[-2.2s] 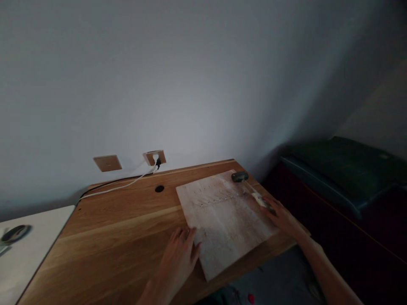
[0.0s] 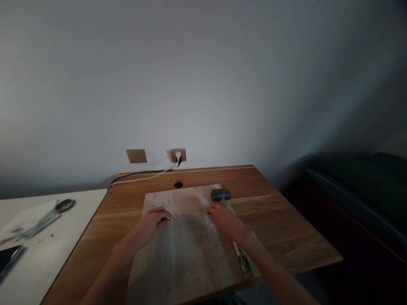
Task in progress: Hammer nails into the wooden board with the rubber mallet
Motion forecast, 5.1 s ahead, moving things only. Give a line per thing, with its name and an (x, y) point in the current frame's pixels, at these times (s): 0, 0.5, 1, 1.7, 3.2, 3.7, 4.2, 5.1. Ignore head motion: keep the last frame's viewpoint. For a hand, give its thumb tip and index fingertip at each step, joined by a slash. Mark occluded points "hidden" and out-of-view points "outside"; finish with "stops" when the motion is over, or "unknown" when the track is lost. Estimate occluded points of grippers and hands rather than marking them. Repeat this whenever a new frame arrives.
pale wooden board: (188, 241) (188, 241) (188, 241) (188, 241) (128, 244) (127, 244) (156, 245) (199, 245)
rubber mallet with white handle: (231, 225) (231, 225) (231, 225) (231, 225) (231, 225) (231, 225) (231, 225) (248, 239)
bunch of small metal nails: (189, 218) (188, 217) (184, 217) (187, 211) (121, 226) stops
left hand: (167, 218)/(172, 220) (172, 217)/(173, 223) (177, 215)/(178, 221) (181, 213)/(184, 217) (79, 268)/(85, 252) (78, 261)/(77, 250) unknown
right hand: (211, 213)/(209, 218) (203, 215)/(200, 218) (195, 215)/(193, 218) (193, 206)/(189, 208) (180, 238)/(178, 228) (178, 240)/(172, 230) (207, 234)/(200, 230) (247, 243)/(249, 245)

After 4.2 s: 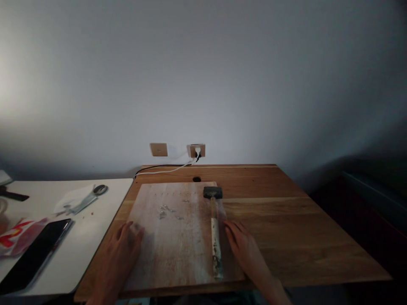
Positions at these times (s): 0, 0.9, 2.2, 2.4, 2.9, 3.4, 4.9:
pale wooden board: (179, 232) (218, 239) stops
rubber mallet with white handle: (215, 226) (273, 239) (280, 228) (269, 230) (278, 240) (278, 239) (260, 226)
right hand: (229, 228)/(221, 224) (272, 243)/(273, 245) (275, 229)/(269, 225) (265, 229)/(259, 225) (273, 239)/(266, 242) (273, 238)/(267, 236) (257, 227)/(252, 218)

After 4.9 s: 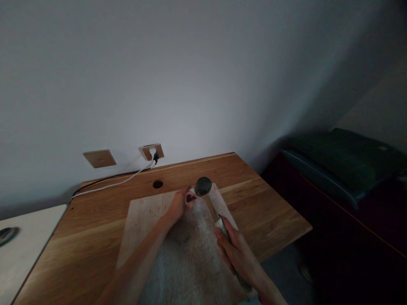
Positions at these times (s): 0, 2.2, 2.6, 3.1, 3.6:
rubber mallet with white handle: (219, 224) hidden (209, 227) (224, 239) hidden
left hand: (194, 201)/(197, 193) (184, 203)/(190, 195) (186, 203)/(189, 193) (167, 225)/(169, 223) (174, 207)/(178, 207)

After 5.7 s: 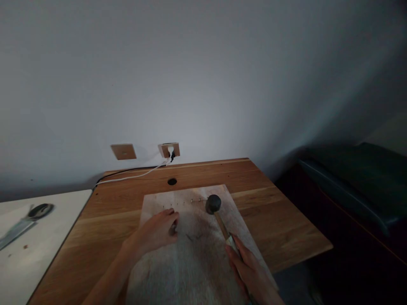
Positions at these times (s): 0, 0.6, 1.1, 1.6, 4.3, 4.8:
left hand: (170, 233)/(174, 230) (174, 213)/(180, 214) (180, 203)/(187, 202) (179, 203)/(186, 200) (172, 205)/(176, 201) (171, 207)/(176, 205)

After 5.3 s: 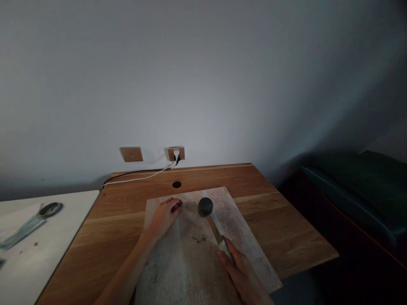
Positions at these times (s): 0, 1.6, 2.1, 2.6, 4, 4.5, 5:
left hand: (178, 208)/(182, 206) (172, 205)/(175, 204) (172, 207)/(176, 206) (172, 208)/(176, 208) (184, 232)/(194, 234) unknown

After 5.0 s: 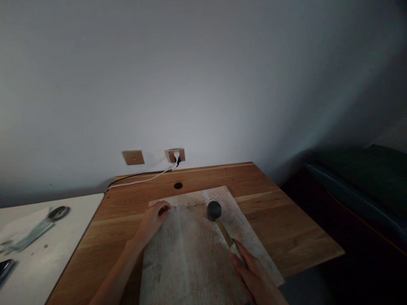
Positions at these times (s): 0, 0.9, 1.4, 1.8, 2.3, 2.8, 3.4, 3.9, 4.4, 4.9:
pale wooden board: (202, 247) (202, 247) (202, 247) (198, 250) (245, 231) (269, 220) (260, 224) (185, 246) (184, 253) (184, 253)
rubber mallet with white handle: (232, 247) (191, 232) (229, 256) (197, 256) stops
left hand: (168, 211)/(171, 211) (157, 215)/(162, 200) (160, 212)/(164, 202) (144, 258)/(144, 245) (209, 245)/(208, 227) (225, 219)/(224, 223) (218, 186)/(213, 180) (154, 206)/(153, 200) (152, 211)/(156, 213) (156, 211)/(158, 214)
right hand: (231, 252)/(230, 242) (183, 237)/(182, 238) (226, 259)/(219, 258) (245, 259)/(242, 243) (296, 241)/(287, 228) (348, 246)/(351, 238) (338, 238)/(332, 230) (268, 260)/(263, 245) (198, 202)/(199, 199) (192, 207)/(194, 204)

